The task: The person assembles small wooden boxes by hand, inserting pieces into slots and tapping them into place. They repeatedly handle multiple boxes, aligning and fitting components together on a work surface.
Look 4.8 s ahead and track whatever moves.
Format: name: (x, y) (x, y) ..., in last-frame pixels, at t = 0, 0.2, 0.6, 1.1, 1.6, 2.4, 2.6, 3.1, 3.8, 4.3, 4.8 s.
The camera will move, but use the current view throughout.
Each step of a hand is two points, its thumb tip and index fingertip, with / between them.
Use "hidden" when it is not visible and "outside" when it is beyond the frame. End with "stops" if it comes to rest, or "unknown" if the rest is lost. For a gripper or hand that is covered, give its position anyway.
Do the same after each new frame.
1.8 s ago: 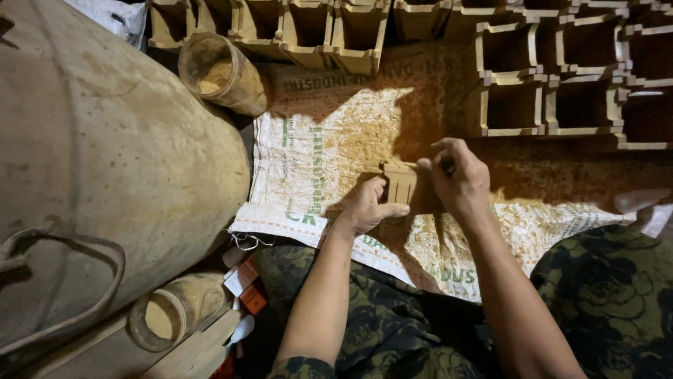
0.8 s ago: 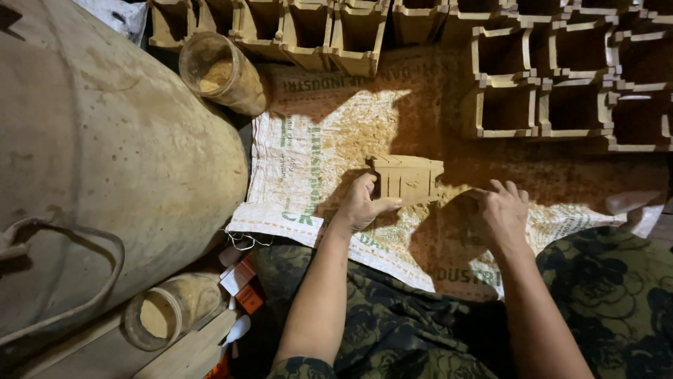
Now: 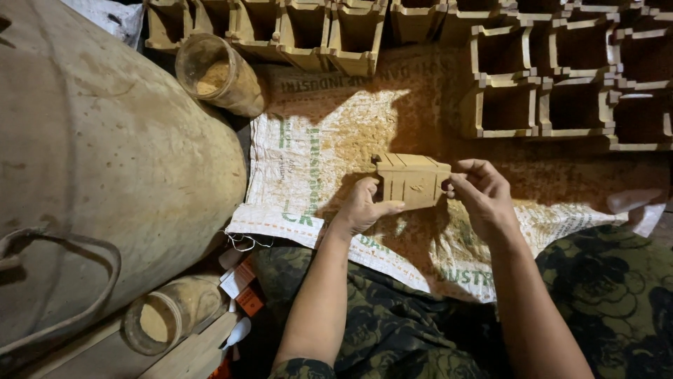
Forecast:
small grooved wooden box: (411, 181) (409, 181) (408, 181) (406, 181) (409, 187) (405, 185) (410, 186) (411, 185) (403, 189) (404, 194) (402, 195)
left hand: (402, 211)/(379, 200) (396, 209)/(376, 199) (404, 210)/(382, 198) (403, 208)/(383, 195) (417, 216)/(398, 198) (411, 217)/(393, 203) (422, 211)/(399, 195) (406, 210)/(387, 192) (397, 213)/(390, 203) (394, 219)/(386, 206) (396, 218)/(397, 204)
right hand: (452, 176)/(459, 164) (449, 175)/(454, 165) (445, 179)/(460, 158) (460, 203)/(460, 195) (425, 181)/(436, 178) (412, 176)/(432, 158) (450, 165)/(456, 164) (466, 199)/(468, 195) (400, 178)/(407, 156) (405, 169)/(416, 156) (389, 177)/(409, 151)

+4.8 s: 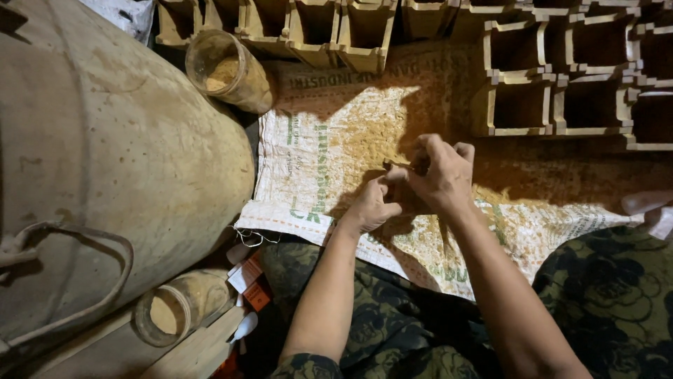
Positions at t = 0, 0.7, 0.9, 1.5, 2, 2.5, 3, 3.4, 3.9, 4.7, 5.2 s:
small grooved wooden box: (408, 191) (410, 172) (411, 174) (415, 174) (414, 177) (412, 179) (403, 170) (409, 174) (407, 179) (412, 186) (414, 188)
left hand: (401, 213)/(403, 199) (402, 200)/(381, 188) (404, 202)/(383, 188) (406, 205)/(379, 198) (406, 206)/(377, 200) (421, 210)/(400, 187) (412, 197)/(390, 184) (408, 203)/(392, 186) (416, 208)/(397, 187) (417, 211)/(398, 198) (416, 215)/(402, 197)
right hand: (395, 172)/(416, 145) (490, 187)/(484, 187) (471, 182)/(477, 188) (459, 163)/(464, 159) (453, 168)/(461, 159) (437, 164)/(455, 155) (464, 189)/(465, 178) (470, 189)/(470, 190) (417, 177)/(422, 172) (425, 164)/(431, 153) (416, 158)/(430, 145)

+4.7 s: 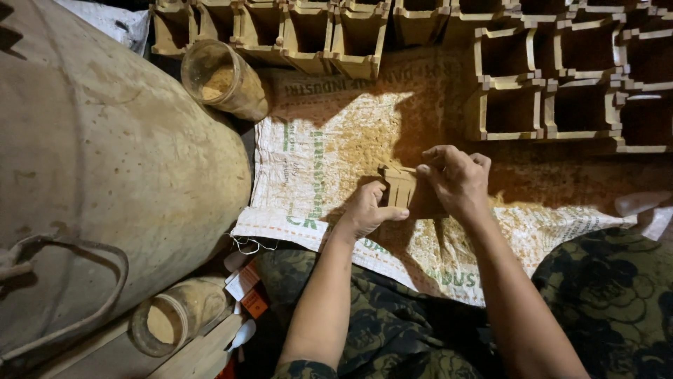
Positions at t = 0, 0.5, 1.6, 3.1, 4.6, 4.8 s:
small grooved wooden box: (410, 192) (411, 194) (412, 214) (404, 214) stops
small white glue bottle: (639, 204) (639, 204) (639, 204) (639, 204) (609, 197) (591, 198)
left hand: (415, 217)/(396, 204) (414, 221)/(400, 202) (425, 240)/(410, 223) (403, 243)/(386, 234) (374, 232)/(370, 213) (371, 229)/(378, 207)
right hand: (422, 170)/(428, 159) (413, 165)/(427, 151) (453, 190)/(463, 178) (412, 190)/(423, 183) (585, 200)/(619, 200) (567, 206)/(577, 197)

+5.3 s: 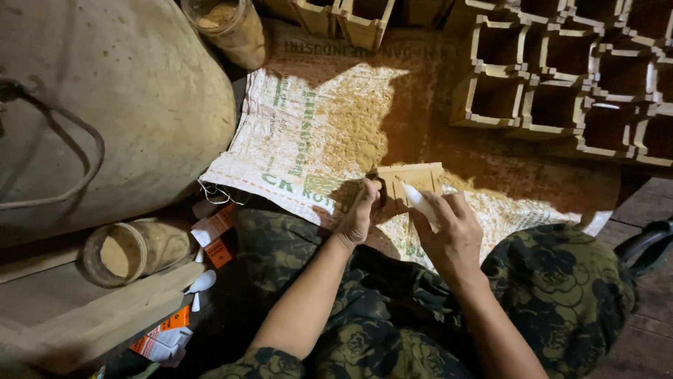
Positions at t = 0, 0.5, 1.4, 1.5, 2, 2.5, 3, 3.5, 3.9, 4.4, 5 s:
left hand: (367, 181)/(383, 193) (384, 187)/(402, 180) (381, 188)/(403, 192) (389, 190)/(409, 192) (387, 184)/(401, 215) (380, 187)/(397, 212) (375, 187)/(394, 210) (374, 184)/(394, 207) (380, 181)/(394, 208) (382, 175)/(399, 203) (370, 182)/(387, 201)
right hand: (414, 208)/(423, 195) (415, 208)/(419, 200) (412, 207)/(413, 201) (412, 207)/(413, 202) (411, 209)/(413, 202) (413, 210)/(414, 202) (415, 209)/(415, 204) (419, 208)/(421, 204) (424, 208)/(425, 203) (424, 205)/(429, 202) (432, 205)/(435, 204)

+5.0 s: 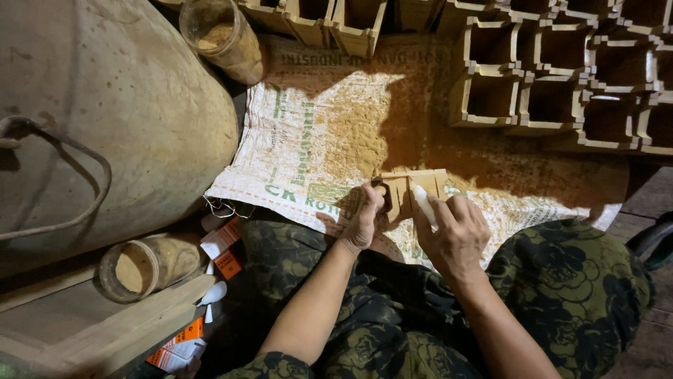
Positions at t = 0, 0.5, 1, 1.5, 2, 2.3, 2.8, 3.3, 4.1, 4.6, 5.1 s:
small grooved wooden box: (411, 194) (411, 194) (411, 194) (411, 195) (411, 194) (411, 193) (411, 193) (421, 192) (407, 163) (376, 140) (381, 143)
small white glue bottle: (424, 202) (428, 202) (433, 203) (439, 204) (446, 202) (448, 202) (453, 201) (482, 182) (527, 169) (510, 176) (496, 182)
left hand: (365, 184)/(383, 203) (367, 184)/(376, 205) (367, 182)/(382, 204) (369, 177)/(385, 204) (366, 180)/(380, 204) (366, 180)/(377, 203) (367, 180)/(375, 205) (374, 170)/(384, 201) (410, 184)/(394, 172) (408, 180)/(370, 147) (373, 165)/(362, 143)
right hand: (427, 205)/(430, 202) (434, 206)/(433, 201) (437, 204)/(438, 202) (445, 206)/(445, 201) (452, 205)/(450, 199) (454, 206)/(453, 200) (456, 205)/(459, 199) (478, 189)/(491, 182) (518, 182)/(548, 168) (514, 191)/(549, 168) (497, 195)/(500, 171)

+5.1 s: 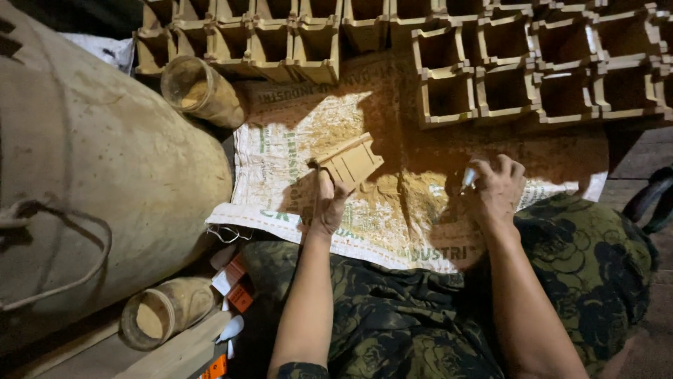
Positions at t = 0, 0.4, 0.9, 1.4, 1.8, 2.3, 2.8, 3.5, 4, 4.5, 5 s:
small grooved wooden box: (349, 162) (331, 154) (325, 142) (361, 151) (363, 151) (367, 162) (371, 160) (377, 158) (357, 152) (360, 150) (363, 155)
left hand: (343, 184)/(334, 165) (299, 163)/(309, 149) (295, 160)/(307, 143) (348, 163)/(333, 149) (342, 159)/(339, 153) (308, 160)/(340, 152) (317, 159)/(336, 153) (375, 168)/(364, 163) (340, 160)/(329, 157) (348, 167)/(347, 165) (338, 160)/(346, 154)
right hand: (474, 190)/(471, 166) (438, 188)/(432, 167) (398, 198)/(399, 190) (406, 172)/(407, 168) (389, 171)/(390, 171) (396, 185)/(396, 186) (399, 184)/(399, 186) (422, 152)/(422, 153) (414, 164)/(415, 161) (406, 162)/(405, 164) (393, 166)/(395, 165)

